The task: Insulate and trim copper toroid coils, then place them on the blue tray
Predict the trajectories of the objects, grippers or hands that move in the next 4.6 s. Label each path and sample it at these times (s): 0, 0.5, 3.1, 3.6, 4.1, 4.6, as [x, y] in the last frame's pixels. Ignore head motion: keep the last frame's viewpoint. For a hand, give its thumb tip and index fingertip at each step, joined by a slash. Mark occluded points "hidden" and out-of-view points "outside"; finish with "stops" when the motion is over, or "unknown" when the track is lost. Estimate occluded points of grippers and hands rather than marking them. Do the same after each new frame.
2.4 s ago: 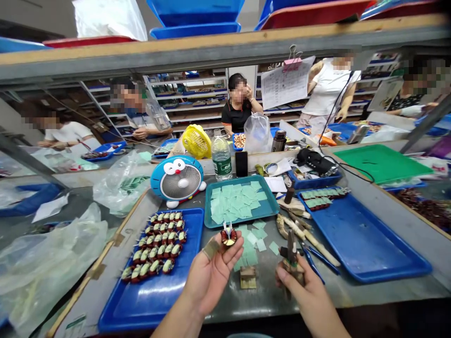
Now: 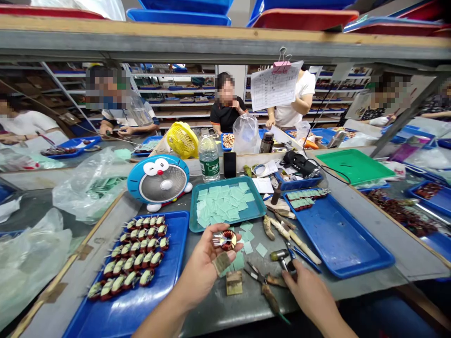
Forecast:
copper toroid coil: [228, 240] [219, 241] [226, 255] [224, 257] [224, 261] [220, 250]
small hammer: [286, 264] [282, 257] [265, 267] [260, 272] [264, 273] [288, 250]
left hand: [236, 252]/[228, 229] [227, 253]/[223, 231] [235, 272]/[231, 245] [233, 270]/[229, 242] [233, 272]/[229, 243] [229, 266]/[224, 238]
right hand: [287, 271]/[289, 272] [287, 267]/[289, 268] [282, 310]/[284, 313] [293, 314]/[281, 306] [301, 317]/[287, 313] [301, 301]/[302, 307]

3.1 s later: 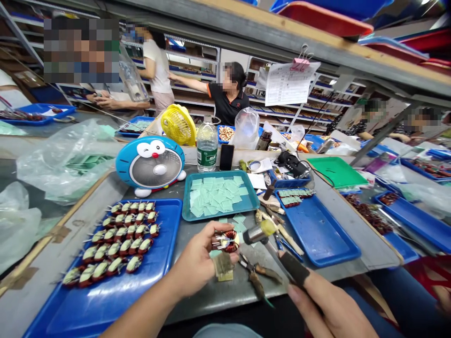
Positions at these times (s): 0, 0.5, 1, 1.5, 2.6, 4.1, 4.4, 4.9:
copper toroid coil: [229, 241] [228, 243] [228, 247] [226, 236] [247, 237] [225, 258] [223, 247] [219, 240]
pliers with taped handles: [254, 273] [254, 273] [254, 273] [254, 273] hidden [253, 273] [253, 272] [270, 275]
small hammer: [275, 252] [266, 257] [269, 258] [285, 240] [274, 253] stops
left hand: [239, 257]/[233, 232] [237, 256]/[232, 229] [237, 258]/[233, 230] [235, 251]/[229, 225] [245, 247]/[237, 216] [233, 266]/[220, 242] [233, 254]/[222, 232] [231, 245]/[221, 231]
right hand: [286, 290]/[286, 293] [296, 293]/[282, 287] [303, 295]/[288, 294] [297, 284]/[296, 290] [259, 240]/[253, 230] [252, 280]/[257, 267] [253, 280]/[256, 268] [270, 282]/[270, 274]

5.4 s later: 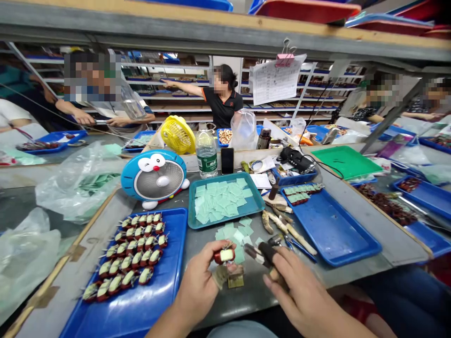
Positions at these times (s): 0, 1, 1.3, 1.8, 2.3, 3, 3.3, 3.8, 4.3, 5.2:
copper toroid coil: [224, 255] [223, 283] [220, 281] [203, 283] [201, 293] [202, 283] [204, 286] [207, 275] [206, 275] [206, 285]
pliers with taped handles: [265, 262] [256, 270] [253, 270] [244, 271] [243, 274] [247, 269] [249, 264] [246, 272] [243, 275] [254, 278]
left hand: [232, 262]/[230, 246] [217, 283]/[235, 289] [214, 282]/[233, 287] [198, 292]/[217, 291] [194, 299]/[216, 302] [194, 289]/[216, 291] [200, 300]/[220, 289] [213, 285]/[220, 267] [216, 286]/[213, 261] [208, 293]/[218, 283]
right hand: [270, 279]/[267, 274] [264, 279]/[270, 282] [262, 279]/[266, 280] [253, 281]/[255, 282] [259, 280]/[249, 281] [256, 272]/[255, 273] [257, 273]/[259, 276] [259, 284]/[254, 288] [250, 288]/[246, 286] [263, 289]/[265, 291]

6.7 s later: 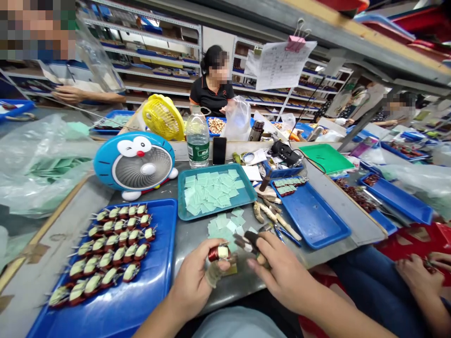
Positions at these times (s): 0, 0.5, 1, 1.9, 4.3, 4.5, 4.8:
copper toroid coil: [219, 253] [217, 260] [219, 259] [197, 250] hidden hidden hidden
pliers with taped handles: [252, 250] [243, 269] [243, 254] [241, 221] hidden hidden hidden
left hand: [226, 260]/[227, 245] [224, 271]/[225, 253] [226, 268]/[227, 251] [200, 260]/[199, 246] unknown
right hand: [255, 260]/[254, 257] [251, 271]/[247, 270] [249, 261]/[249, 260] [245, 228]/[245, 225] unknown

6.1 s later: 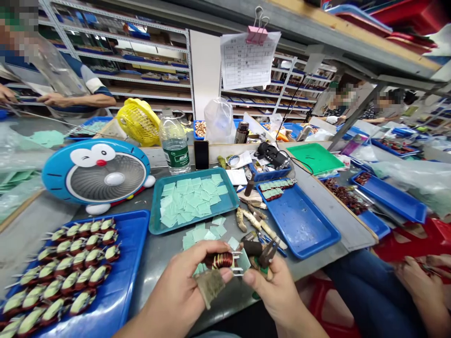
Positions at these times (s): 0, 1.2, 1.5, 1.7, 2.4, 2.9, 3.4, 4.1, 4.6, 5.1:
copper toroid coil: [222, 261] [216, 271] [214, 271] [215, 270] [220, 275] [220, 274] [220, 276] [217, 283] [220, 276] [222, 284]
pliers with taped handles: [265, 260] [256, 268] [256, 271] [259, 268] [265, 279] [270, 284] [268, 289] [250, 272] [259, 272] [268, 281]
green insulating square: [243, 261] [238, 268] [238, 270] [240, 271] [244, 275] [246, 277] [244, 281] [237, 277] [240, 282] [244, 285]
left hand: [230, 271]/[231, 253] [226, 285]/[231, 258] [223, 294]/[233, 282] [227, 299]/[238, 282] [228, 305]/[241, 292] [232, 308]/[240, 289] [232, 313]/[238, 283] [219, 300]/[233, 283] [226, 301]/[240, 286] [226, 314]/[244, 293]
right hand: [246, 274]/[242, 246] [236, 282]/[233, 253] [238, 286]/[233, 256] [240, 286]/[234, 257] [245, 292]/[238, 263] [244, 297]/[240, 264] [244, 300]/[238, 269] [239, 286]/[230, 262] [239, 295]/[236, 261] [243, 304]/[240, 273]

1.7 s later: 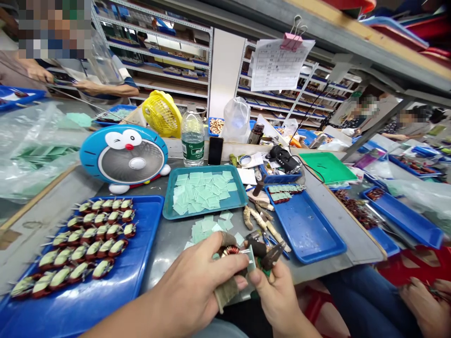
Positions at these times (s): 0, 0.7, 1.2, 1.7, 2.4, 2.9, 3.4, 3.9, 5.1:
copper toroid coil: [230, 253] [234, 258] [234, 258] [234, 259] [232, 264] [234, 259] [236, 266] [234, 272] [243, 273]
pliers with taped handles: [270, 259] [274, 269] [278, 275] [277, 279] [261, 260] [270, 262] [277, 272] [275, 274] [278, 281]
green insulating square: [251, 259] [254, 263] [256, 266] [254, 269] [248, 264] [251, 268] [254, 272] [252, 272] [259, 276]
left hand: [240, 279]/[250, 268] [241, 284]/[253, 276] [245, 288]/[251, 274] [245, 292]/[251, 268] [233, 279]/[247, 266] [240, 281]/[253, 270] [239, 292]/[256, 277] [238, 292]/[253, 269] [248, 290]/[260, 267]
right hand: [251, 272]/[245, 246] [255, 278]/[248, 252] [252, 282]/[249, 254] [253, 285]/[249, 258] [251, 271]/[241, 250] [251, 279]/[247, 250] [252, 288]/[250, 262] [248, 290]/[249, 259] [255, 296]/[251, 264]

